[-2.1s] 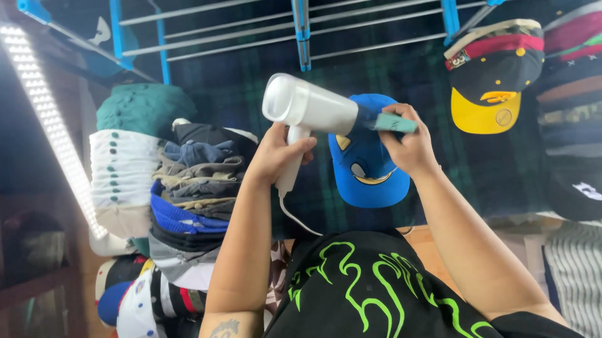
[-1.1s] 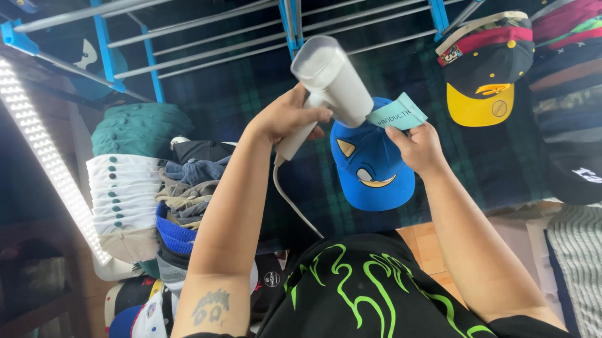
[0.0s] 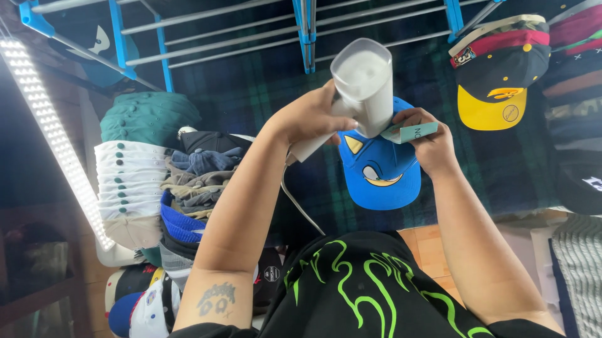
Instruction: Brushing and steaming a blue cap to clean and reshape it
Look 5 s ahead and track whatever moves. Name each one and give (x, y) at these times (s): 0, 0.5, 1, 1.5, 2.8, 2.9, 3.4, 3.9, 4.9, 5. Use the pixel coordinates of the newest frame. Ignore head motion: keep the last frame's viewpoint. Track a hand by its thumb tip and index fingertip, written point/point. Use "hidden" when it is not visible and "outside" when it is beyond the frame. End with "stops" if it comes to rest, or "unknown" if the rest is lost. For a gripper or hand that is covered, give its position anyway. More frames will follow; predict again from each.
teal paper production tag: (412, 132) (410, 130) (410, 131) (410, 130) (395, 136) (390, 138) (398, 104) (397, 105) (398, 106) (408, 103)
left hand: (355, 127)/(346, 88) (318, 103)/(315, 99) (299, 134)/(300, 138) (302, 152)/(301, 150) (323, 190)/(312, 179) (324, 192)/(313, 183) (339, 208)/(320, 200) (358, 216)/(346, 206) (415, 229)/(394, 209) (421, 231)/(395, 212)
right hand: (402, 133)/(401, 136) (400, 133)/(403, 137) (401, 134)/(402, 139) (401, 133)/(403, 139) (395, 138)/(397, 141) (394, 141)/(394, 141) (404, 126)/(409, 112) (410, 136)/(408, 111) (415, 143)/(407, 116) (424, 143)/(415, 114)

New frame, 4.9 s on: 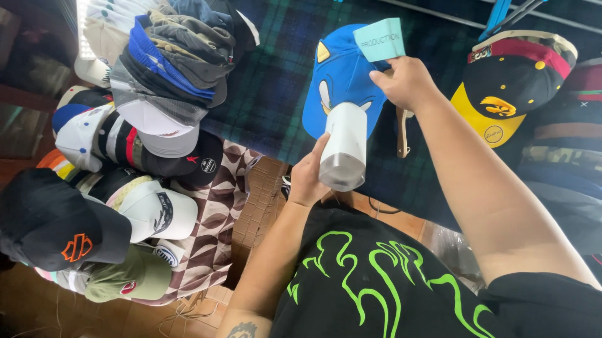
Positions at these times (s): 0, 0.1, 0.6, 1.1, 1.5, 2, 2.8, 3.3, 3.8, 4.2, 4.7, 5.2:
left hand: (338, 175)/(325, 136) (341, 177)/(323, 137) (345, 179)/(331, 139) (372, 195)/(374, 145) (313, 133)/(305, 114) (311, 123)/(310, 120) (309, 124)/(311, 122) (310, 117)/(309, 117) (308, 115)/(308, 115) (305, 116)/(308, 118) (292, 102)/(306, 118) (288, 101)/(304, 119)
right hand: (370, 74)/(381, 52) (377, 76)/(388, 52) (337, 190)/(356, 144) (373, 153)/(387, 145) (379, 146)/(385, 145) (361, 132)/(354, 151) (389, 141)/(389, 145) (375, 149)/(374, 156) (378, 150)/(392, 153) (384, 146)/(401, 148) (352, 165)/(363, 167) (340, 160)/(342, 174)

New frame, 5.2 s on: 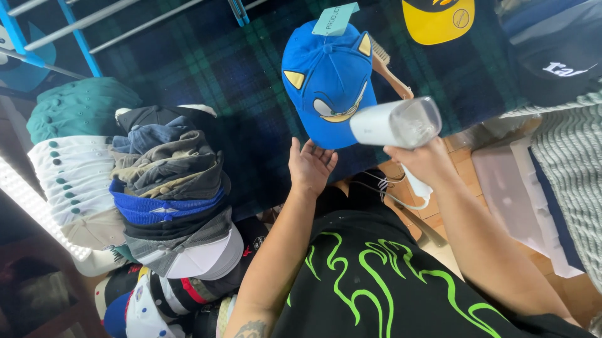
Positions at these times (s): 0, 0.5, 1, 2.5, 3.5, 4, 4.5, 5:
left hand: (292, 137)/(317, 139) (292, 139)/(317, 142) (289, 140)/(316, 141) (288, 146)/(319, 144) (295, 142)/(320, 144) (313, 135)/(324, 141) (336, 129)/(331, 132) (321, 132)/(306, 132)
right hand: (384, 146)/(396, 156) (387, 151)/(396, 154) (372, 157)/(388, 143) (390, 141)/(402, 141) (407, 96)/(418, 89) (431, 84)/(431, 86) (435, 66)/(429, 72) (444, 75)/(450, 79)

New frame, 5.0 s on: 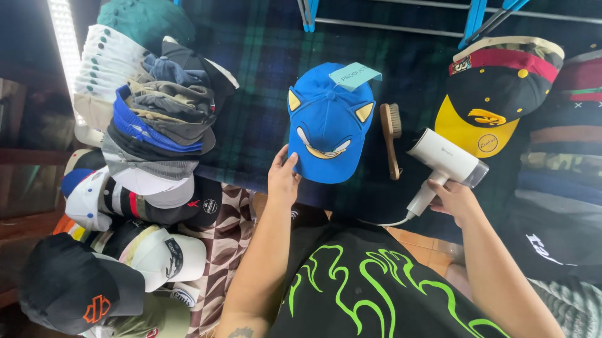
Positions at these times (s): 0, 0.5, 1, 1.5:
left hand: (296, 153)/(287, 145) (298, 137)/(292, 123) (296, 133)/(293, 114) (280, 101)/(294, 101)
right hand: (429, 178)/(438, 186) (367, 165)/(374, 148) (354, 158)/(366, 140) (367, 132)/(367, 122)

